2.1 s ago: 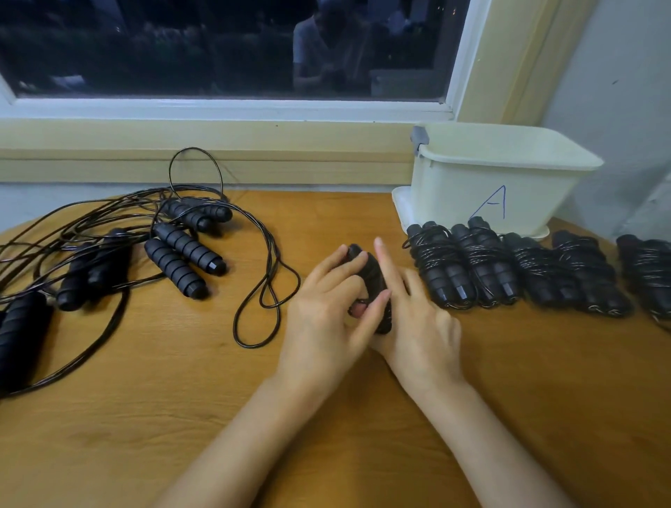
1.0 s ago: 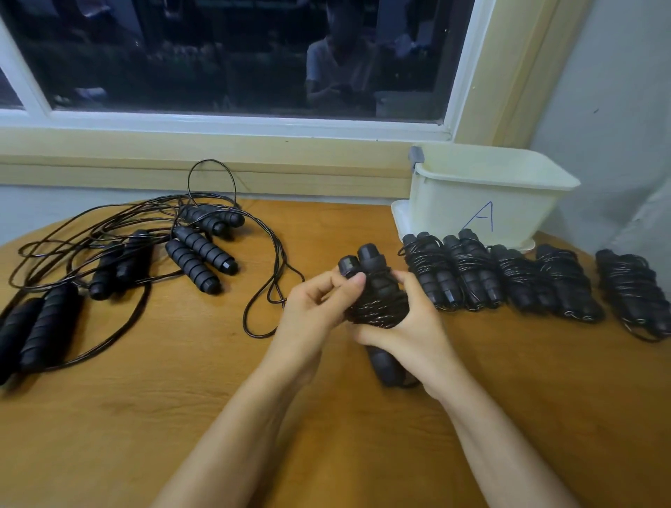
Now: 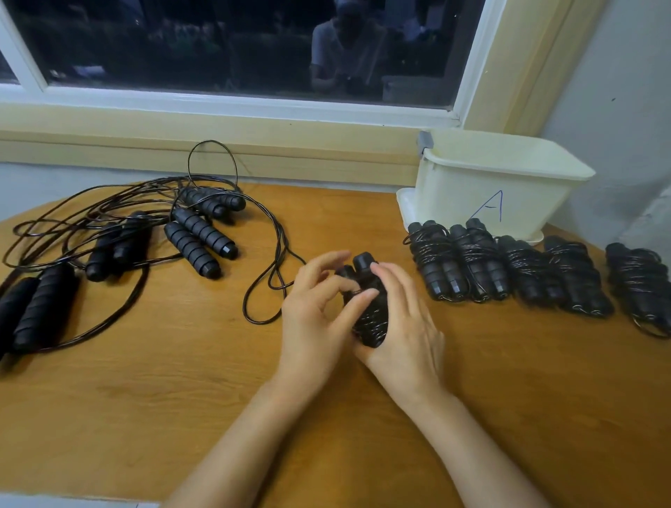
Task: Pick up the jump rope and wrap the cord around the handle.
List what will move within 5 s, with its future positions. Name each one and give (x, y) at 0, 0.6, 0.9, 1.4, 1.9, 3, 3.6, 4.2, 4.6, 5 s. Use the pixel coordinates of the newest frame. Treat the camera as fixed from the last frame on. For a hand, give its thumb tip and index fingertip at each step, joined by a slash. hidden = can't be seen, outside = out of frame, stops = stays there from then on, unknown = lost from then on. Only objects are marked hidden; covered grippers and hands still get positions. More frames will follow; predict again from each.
black jump rope: (368, 304) (366, 306) (358, 310) (360, 307) (366, 305) (356, 310) (354, 311) (341, 325) (351, 319) (356, 320)
left hand: (370, 287)/(364, 291) (378, 311)/(369, 303) (340, 281)/(339, 285) (338, 271)/(338, 274) (361, 293)/(351, 300) (336, 273)/(337, 266) (332, 267)/(333, 252) (323, 296)/(346, 293) (331, 284)/(344, 277) (348, 272)/(355, 284)
right hand: (341, 331)/(372, 261) (346, 331)/(373, 301) (338, 340)/(360, 284) (340, 336)/(366, 267) (346, 335)/(375, 259) (340, 339)/(359, 273) (345, 337)/(362, 271) (339, 340)/(345, 285) (340, 342)/(358, 274) (343, 345)/(356, 273)

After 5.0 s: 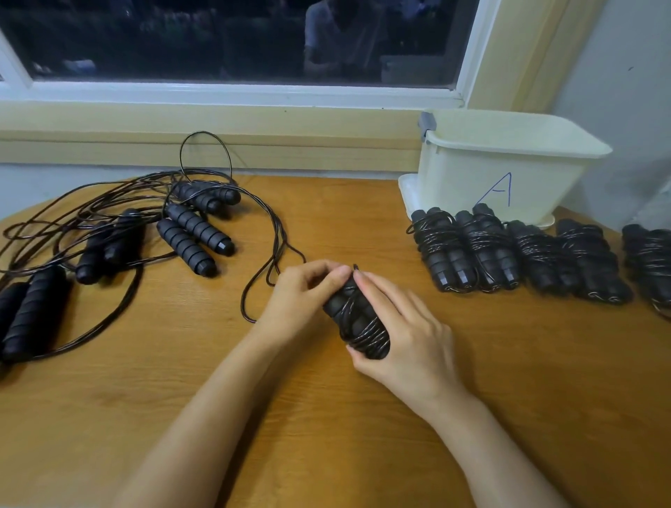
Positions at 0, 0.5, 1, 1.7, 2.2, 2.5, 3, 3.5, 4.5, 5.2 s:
black jump rope: (359, 317) (352, 305) (358, 306) (352, 307) (363, 300) (365, 298) (372, 302) (354, 302) (583, 313) (597, 360)
black jump rope: (649, 265) (649, 265) (649, 265) (649, 265) (649, 265) (649, 265) (649, 265) (649, 265) (649, 265) outside
left hand: (348, 267)/(357, 279) (322, 252)/(335, 270) (331, 251)/(350, 255) (313, 253)/(333, 266) (311, 250)/(336, 255) (314, 252)/(322, 253) (321, 263)/(335, 270) (315, 254)/(334, 248) (435, 306)/(425, 282) (639, 319)/(620, 276)
right hand: (346, 343)/(357, 268) (353, 356)/(380, 273) (339, 350)/(358, 288) (363, 362)/(387, 293) (359, 346)/(391, 284) (359, 342)/(393, 282) (371, 353)/(402, 294) (344, 346)/(375, 283) (593, 354)/outside outside

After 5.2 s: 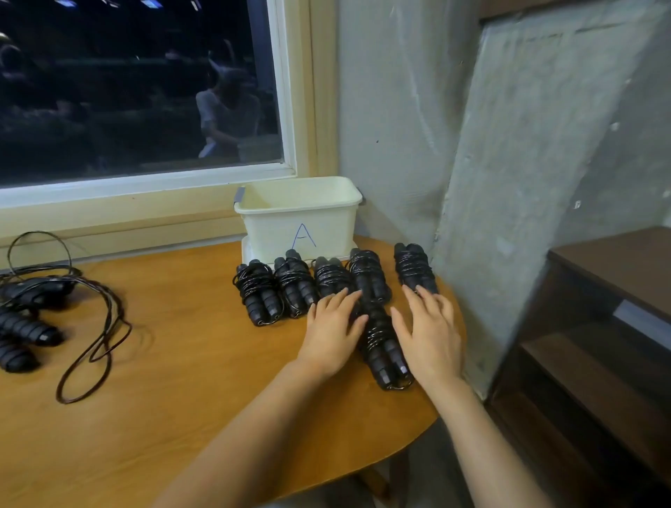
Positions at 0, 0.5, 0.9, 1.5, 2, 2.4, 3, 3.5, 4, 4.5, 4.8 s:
black jump rope: (382, 348) (382, 348) (382, 348) (404, 315) stops
black jump rope: (21, 338) (21, 338) (21, 338) (21, 338) (21, 338) (21, 338) (62, 338) (106, 339) (118, 390) (138, 403) (140, 396)
black jump rope: (414, 269) (396, 267) (397, 261) stops
left hand: (366, 310)/(359, 283) (352, 282)/(350, 264) (349, 289)/(351, 267) (358, 320)/(350, 287) (242, 322)/(237, 287) (66, 334)/(52, 307) (55, 365)/(56, 339) (24, 340)/(36, 330) (98, 388)/(88, 364) (92, 439)/(122, 367) (98, 421)/(116, 359)
right hand: (393, 305)/(407, 280) (399, 286)/(404, 258) (370, 294)/(389, 268) (381, 326)/(412, 283) (253, 309)/(261, 270) (95, 343)/(87, 313) (187, 309)/(170, 303) (51, 364)/(91, 314) (124, 376)/(113, 364) (162, 392)/(174, 386) (184, 380)/(203, 371)

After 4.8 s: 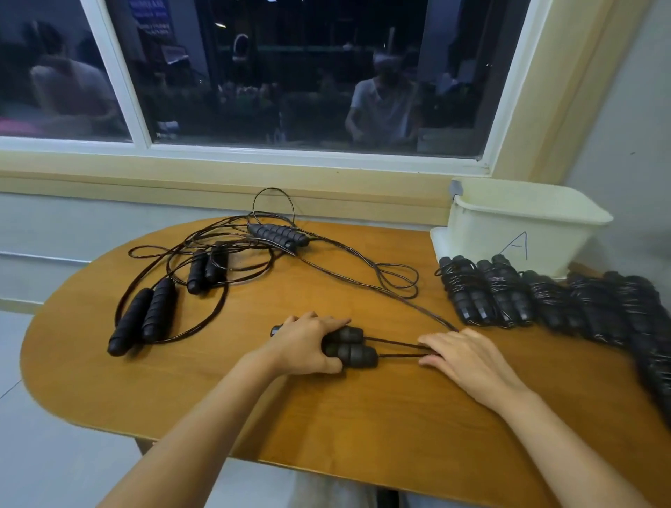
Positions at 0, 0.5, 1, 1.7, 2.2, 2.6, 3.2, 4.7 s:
black jump rope: (341, 347) (343, 342) (338, 345) (339, 313) (345, 312) (348, 312) (345, 313) (339, 287)
left hand: (341, 360)/(351, 313) (339, 360)/(334, 310) (329, 364)/(334, 314) (334, 323)/(336, 295) (333, 326)/(337, 303) (338, 321)/(336, 303) (330, 324)/(335, 297) (320, 326)/(305, 268)
right hand: (416, 354)/(419, 350) (392, 365)/(390, 342) (376, 354)/(380, 350) (404, 327)/(412, 330) (394, 334)/(406, 344) (328, 363)/(341, 373) (358, 362)/(364, 361) (341, 279)/(356, 308)

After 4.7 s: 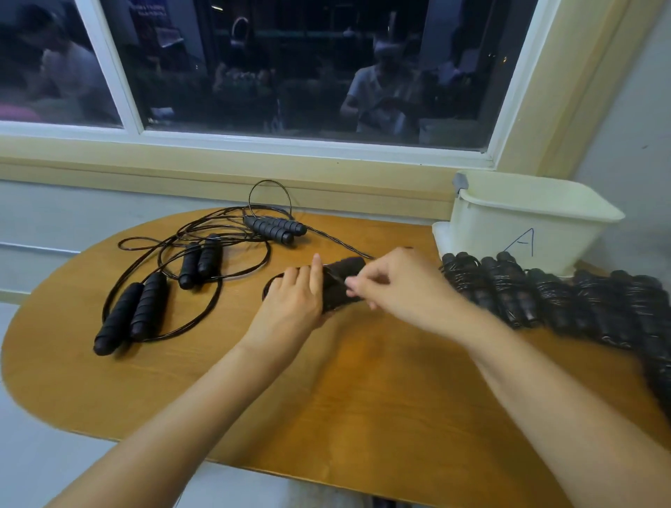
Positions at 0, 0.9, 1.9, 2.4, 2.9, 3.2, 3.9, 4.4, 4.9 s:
black jump rope: (338, 283) (363, 272) (369, 316) (333, 263) (349, 262) (317, 240) (375, 320) (349, 270) (365, 267)
left hand: (318, 325)/(302, 264) (366, 285)/(350, 266) (357, 346)/(355, 276) (348, 287)/(306, 247) (359, 282)/(326, 248) (327, 259)/(301, 231) (362, 337)/(365, 282) (355, 294)/(325, 252) (361, 276)/(359, 275)
right hand: (342, 277)/(358, 310) (356, 304)/(349, 298) (376, 221)/(387, 241) (374, 315)/(363, 324) (367, 321)/(371, 317) (418, 317)/(419, 330) (408, 225)/(423, 247) (370, 286)/(366, 305) (366, 295)/(361, 299)

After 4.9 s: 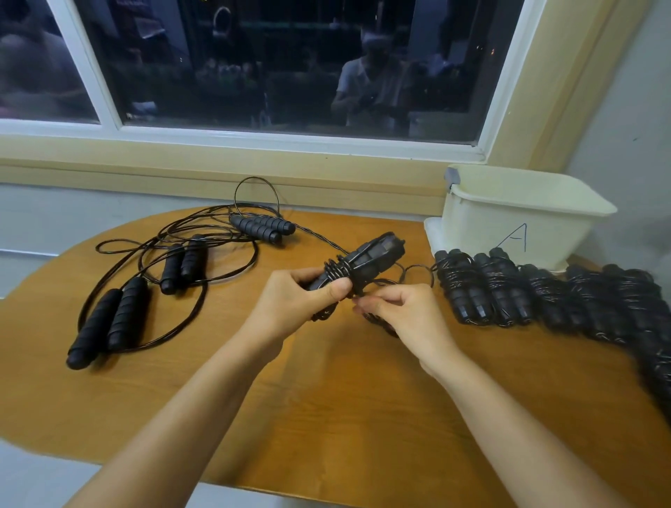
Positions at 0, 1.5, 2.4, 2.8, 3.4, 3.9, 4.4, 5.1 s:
black jump rope: (354, 270) (411, 265) (392, 276) (398, 280) (389, 278) (394, 289) (393, 290) (391, 285)
left hand: (350, 281)/(349, 279) (393, 279)/(402, 256) (392, 294)/(382, 276) (387, 294)/(386, 281) (384, 290)/(382, 275) (386, 289)/(382, 275) (376, 282)/(380, 282) (384, 284)/(372, 275)
right hand: (356, 299)/(351, 303) (421, 265)/(412, 261) (383, 306)/(408, 263) (390, 300)/(408, 269) (392, 298)/(400, 267) (393, 296)/(402, 262) (403, 290)/(411, 260) (376, 308)/(398, 264)

